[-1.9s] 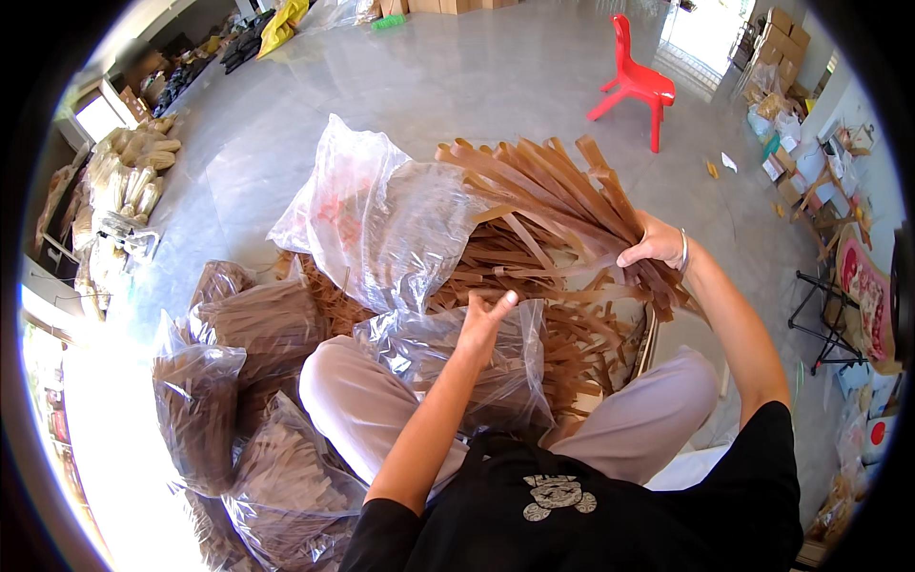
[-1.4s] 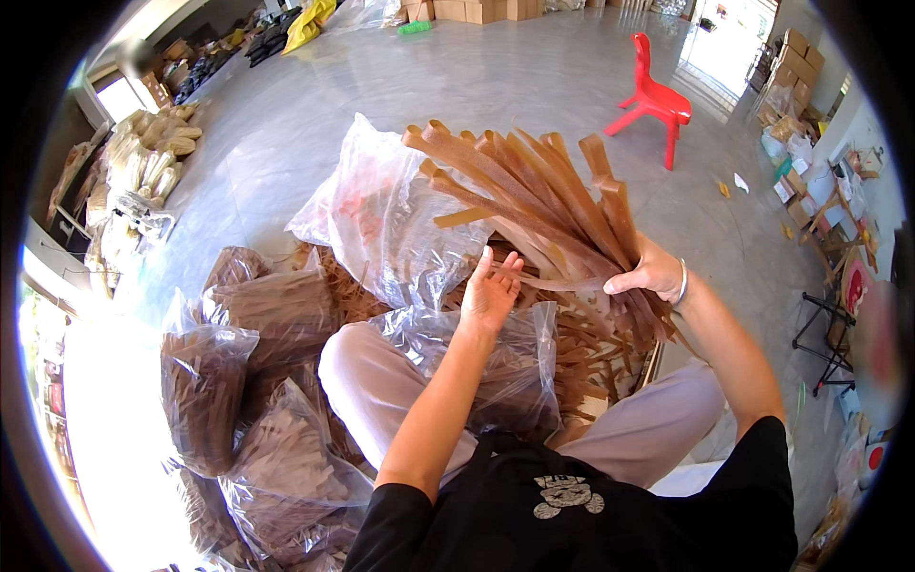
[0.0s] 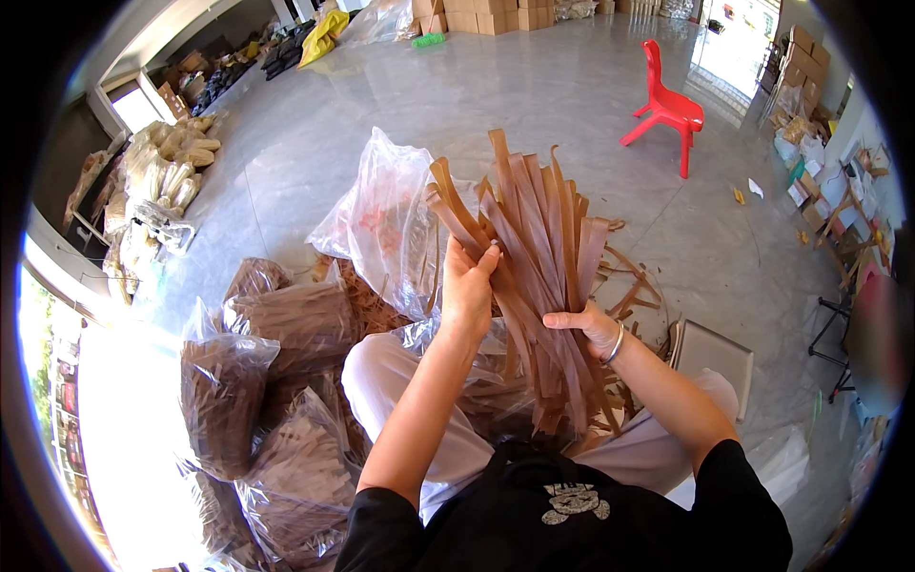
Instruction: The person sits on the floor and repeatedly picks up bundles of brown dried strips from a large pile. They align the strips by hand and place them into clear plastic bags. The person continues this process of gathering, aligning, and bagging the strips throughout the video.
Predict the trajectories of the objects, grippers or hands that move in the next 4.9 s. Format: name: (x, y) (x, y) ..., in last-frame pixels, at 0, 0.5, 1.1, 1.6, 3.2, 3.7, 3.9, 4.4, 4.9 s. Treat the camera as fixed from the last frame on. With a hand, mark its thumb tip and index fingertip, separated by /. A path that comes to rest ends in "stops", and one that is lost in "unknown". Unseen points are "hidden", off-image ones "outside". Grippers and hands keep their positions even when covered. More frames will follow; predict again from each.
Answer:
bundle of brown dried strips: (540, 279) (535, 293) (537, 295) (647, 229) (592, 357) (561, 356) (560, 346) stops
clear plastic bag partly filled with strips: (486, 375) (486, 375) (486, 375) (504, 363) (479, 365) (462, 358) (468, 367) (462, 368) (475, 368)
left hand: (496, 245)/(483, 221) (501, 260)/(508, 249) (469, 245)/(480, 230) (554, 338)/(529, 318) (553, 365)/(555, 352) (517, 349)/(526, 342) (492, 335)/(503, 328) (496, 334)/(504, 330) (499, 332)/(508, 327)
right hand: (547, 321)/(536, 287) (523, 339)/(510, 315) (535, 342)/(516, 315) (626, 269)/(627, 227) (558, 384)/(550, 369) (497, 395)/(479, 377) (538, 373)/(527, 359) (536, 455)/(511, 438) (490, 458)/(483, 453)

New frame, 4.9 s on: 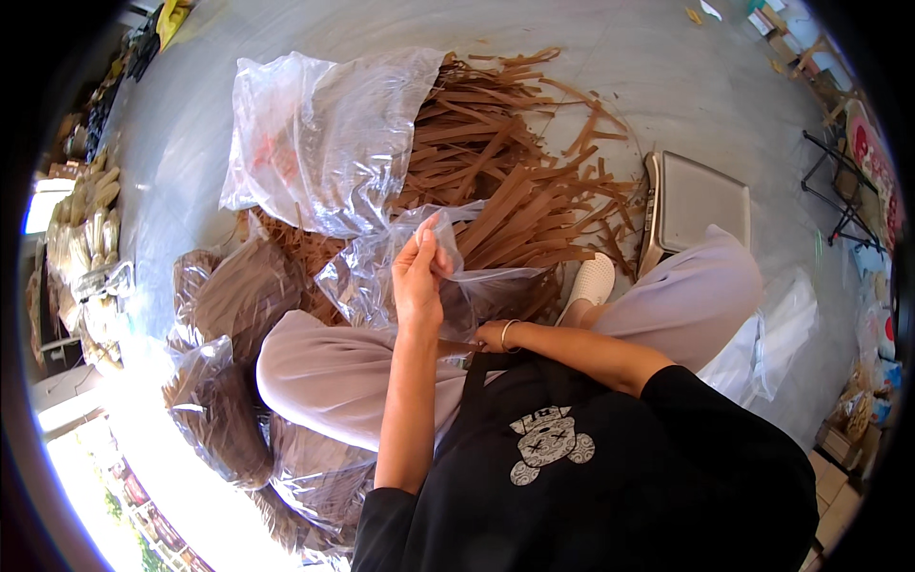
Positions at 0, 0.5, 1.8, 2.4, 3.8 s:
clear plastic bag partly filled with strips: (415, 283) (413, 288) (422, 288) (422, 260) (417, 267)
left hand: (426, 230)/(437, 218) (402, 223)/(416, 214) (516, 311)/(521, 311) (493, 258)/(490, 270) (490, 155)/(506, 161)
right hand: (481, 354)/(472, 350) (518, 302)/(511, 297) (570, 174)/(578, 152) (508, 156)/(510, 132) (511, 158)/(508, 134)

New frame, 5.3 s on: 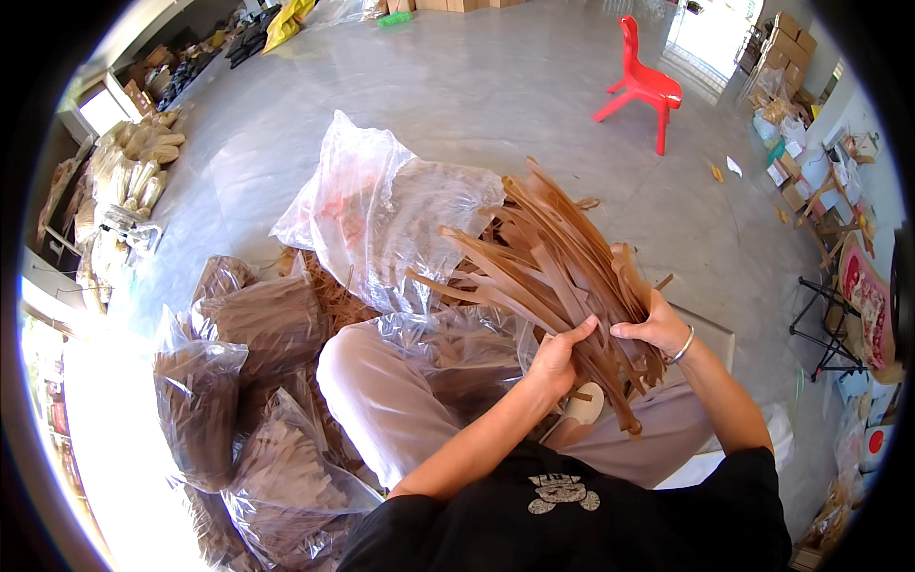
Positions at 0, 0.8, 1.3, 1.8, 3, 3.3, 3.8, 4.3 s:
bundle of brown dried strips: (572, 286) (506, 329) (508, 337) (502, 327) (492, 326) (489, 327) (503, 325) (506, 321)
left hand: (593, 316)/(591, 307) (509, 332)/(519, 331) (505, 327)/(508, 326) (506, 332)/(514, 321) (483, 337)/(490, 327) (481, 341)/(486, 330) (496, 345)/(503, 331) (498, 340)/(500, 328)
right hand: (614, 333)/(606, 284) (518, 365)/(520, 343) (523, 375)/(525, 338) (510, 373)/(534, 334) (542, 398)/(538, 335) (550, 395)/(530, 348) (530, 298)/(528, 288) (504, 313)/(502, 298)

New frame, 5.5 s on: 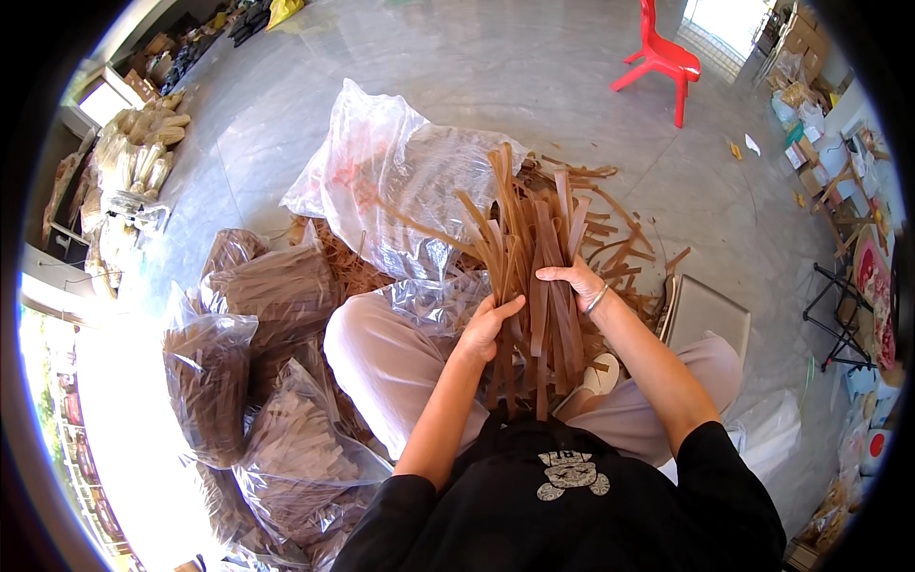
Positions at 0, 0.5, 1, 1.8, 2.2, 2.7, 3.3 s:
bundle of brown dried strips: (532, 279) (536, 279) (537, 267) (585, 244) (618, 197) (632, 169) (585, 201)
left hand: (523, 299)/(522, 286) (496, 292)/(493, 284) (506, 276)/(514, 271) (572, 245)/(576, 231) (558, 196)/(565, 196) (520, 246)/(510, 238) (585, 173)/(579, 163)
right hand: (542, 273)/(535, 251) (546, 276)/(543, 248) (540, 276)/(539, 239) (585, 221)/(581, 207) (617, 185)/(621, 168) (613, 196)/(640, 151) (576, 235)/(597, 173)

